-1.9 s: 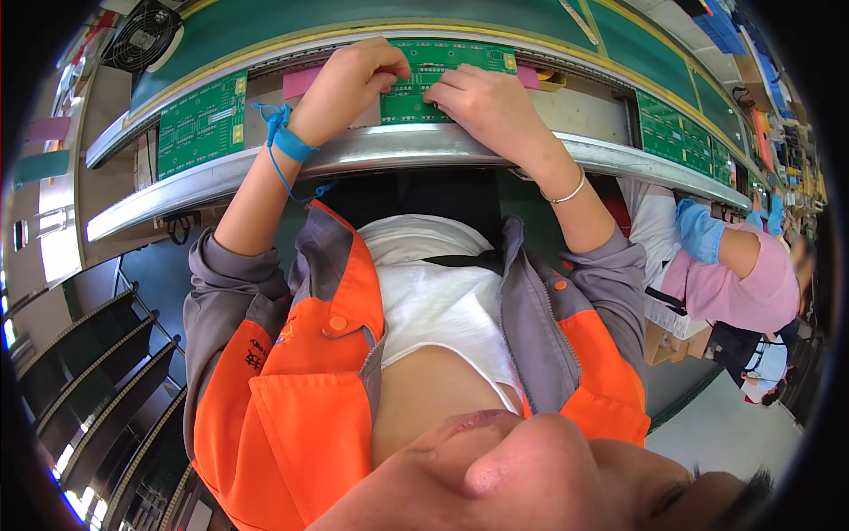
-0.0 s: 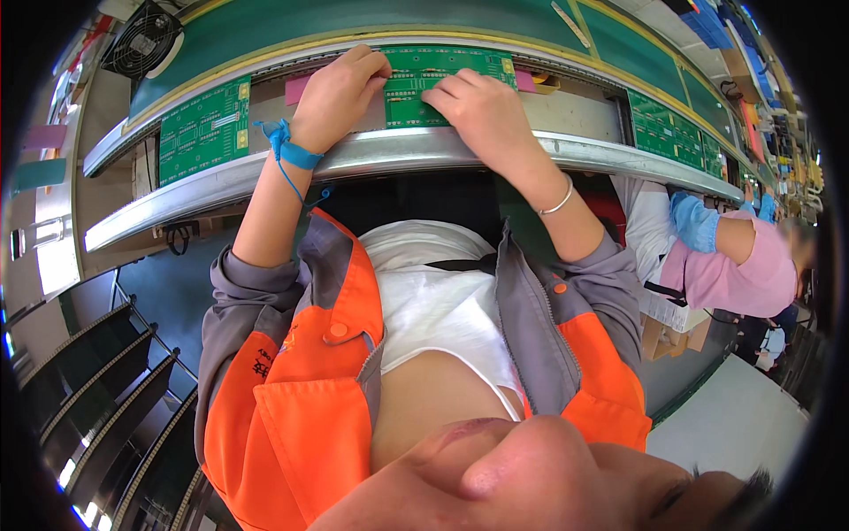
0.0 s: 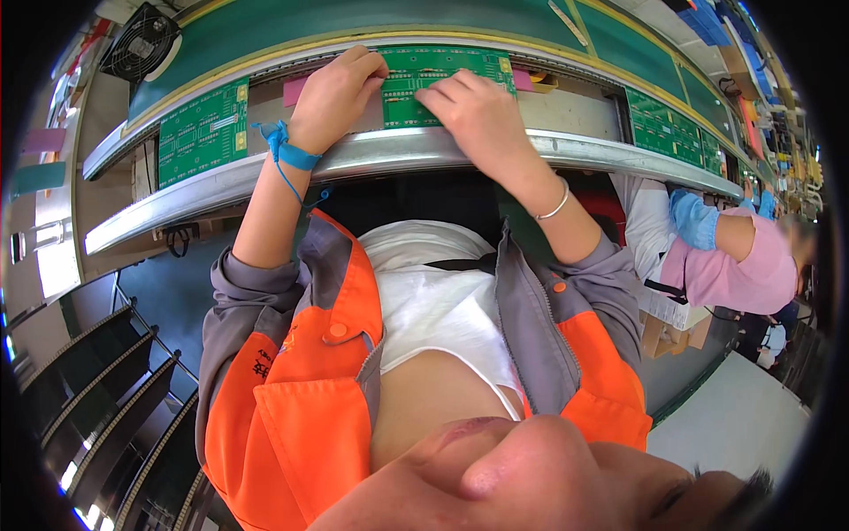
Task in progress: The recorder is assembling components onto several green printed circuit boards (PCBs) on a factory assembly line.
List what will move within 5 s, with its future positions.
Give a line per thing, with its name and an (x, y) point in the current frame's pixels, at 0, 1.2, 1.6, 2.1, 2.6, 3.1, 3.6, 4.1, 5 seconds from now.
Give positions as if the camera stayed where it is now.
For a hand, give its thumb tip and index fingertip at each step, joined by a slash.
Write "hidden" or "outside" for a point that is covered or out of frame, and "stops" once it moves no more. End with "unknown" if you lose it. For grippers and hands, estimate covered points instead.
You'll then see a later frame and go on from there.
green printed circuit board: (447, 86) (569, 101) stops
left hand: (378, 82)/(382, 72) (370, 95)/(382, 78) (378, 133)/(391, 123) (402, 115)/(379, 113) (397, 120)/(364, 119) stops
right hand: (441, 112)/(430, 100) (355, 107)/(333, 63) (369, 132)/(349, 86) (384, 78)/(403, 81) (388, 84)/(406, 88) stops

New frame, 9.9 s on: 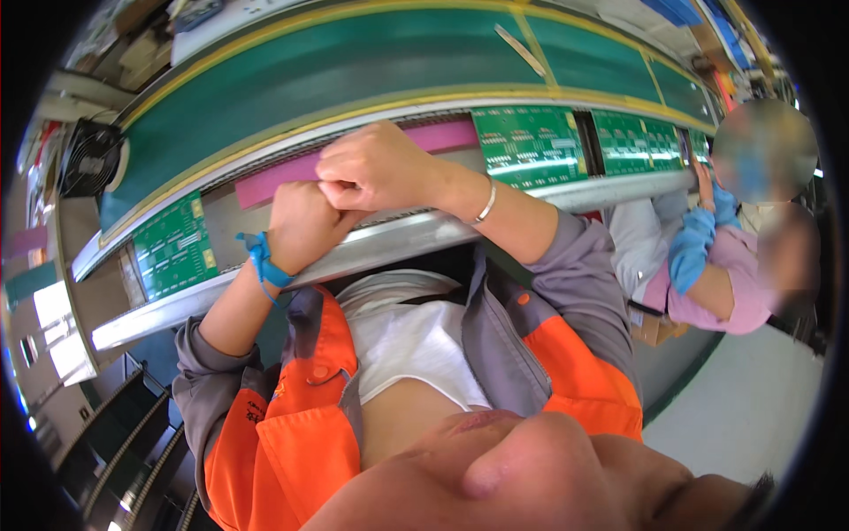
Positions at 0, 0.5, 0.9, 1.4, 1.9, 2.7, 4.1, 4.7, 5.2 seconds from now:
left hand: (366, 211)/(344, 207) (352, 206)/(329, 208) (352, 207)/(329, 210) (350, 209)/(331, 208) (351, 205)/(329, 207) (352, 205)/(327, 208) (342, 208)/(319, 210) (341, 211)/(323, 213) (343, 203)/(320, 209)

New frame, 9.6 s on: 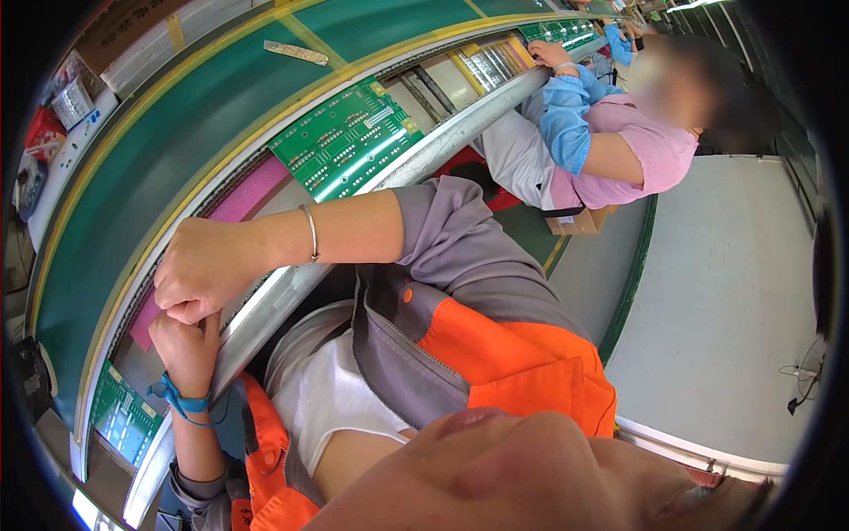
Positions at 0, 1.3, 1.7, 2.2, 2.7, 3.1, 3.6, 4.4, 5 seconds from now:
green printed circuit board: (126, 416) (126, 416) (126, 416) (126, 416) (126, 416) (126, 416) (146, 358) (423, 88) (483, 62)
left hand: (213, 303)/(201, 316) (212, 308)/(201, 317) (209, 305)/(196, 320) (212, 306)/(200, 318) (213, 297)/(199, 312) (174, 284)/(165, 296) (130, 396)/(122, 387) (206, 325)/(197, 310) (200, 321)/(188, 308)
right hand: (183, 311)/(196, 294) (192, 312)/(198, 300) (186, 309)/(197, 295) (185, 312)/(197, 295) (181, 310)/(194, 290) (189, 261)/(201, 250) (173, 262)/(186, 249) (376, 138)/(381, 131) (205, 340)/(173, 313)

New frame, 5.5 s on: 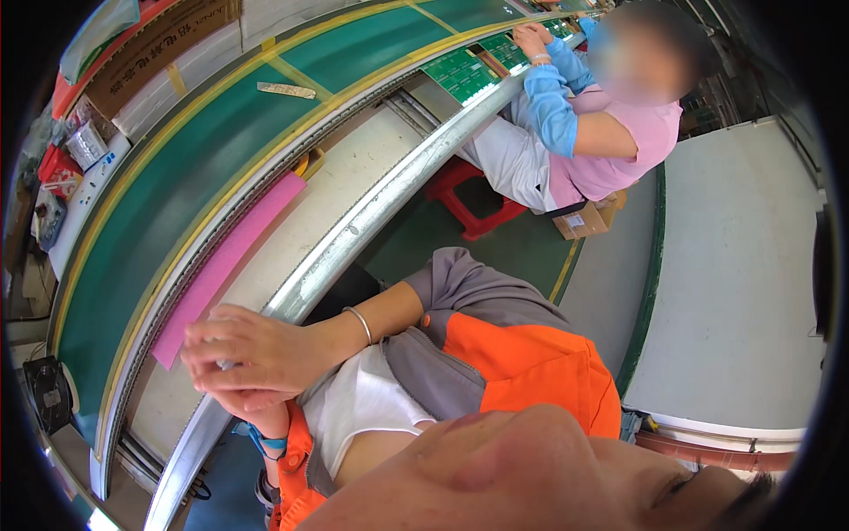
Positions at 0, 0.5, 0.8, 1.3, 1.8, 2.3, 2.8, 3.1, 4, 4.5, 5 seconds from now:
left hand: (264, 346)/(212, 328) (229, 363)/(167, 340) (241, 394)/(175, 357) (246, 402)/(191, 367) (240, 398)/(182, 362) (260, 351)/(202, 335) (245, 353)/(203, 331) (253, 349)/(199, 333) (226, 384)/(173, 356) (229, 389)/(174, 354) (233, 379)/(167, 359)
right hand: (247, 410)/(203, 388) (249, 407)/(211, 394) (261, 425)/(226, 418) (269, 419)/(237, 422) (263, 415)/(228, 425) (274, 398)/(230, 411) (268, 401)/(224, 412) (273, 401)/(229, 411) (265, 414)/(233, 420) (261, 412)/(231, 421) (260, 400)/(218, 405)

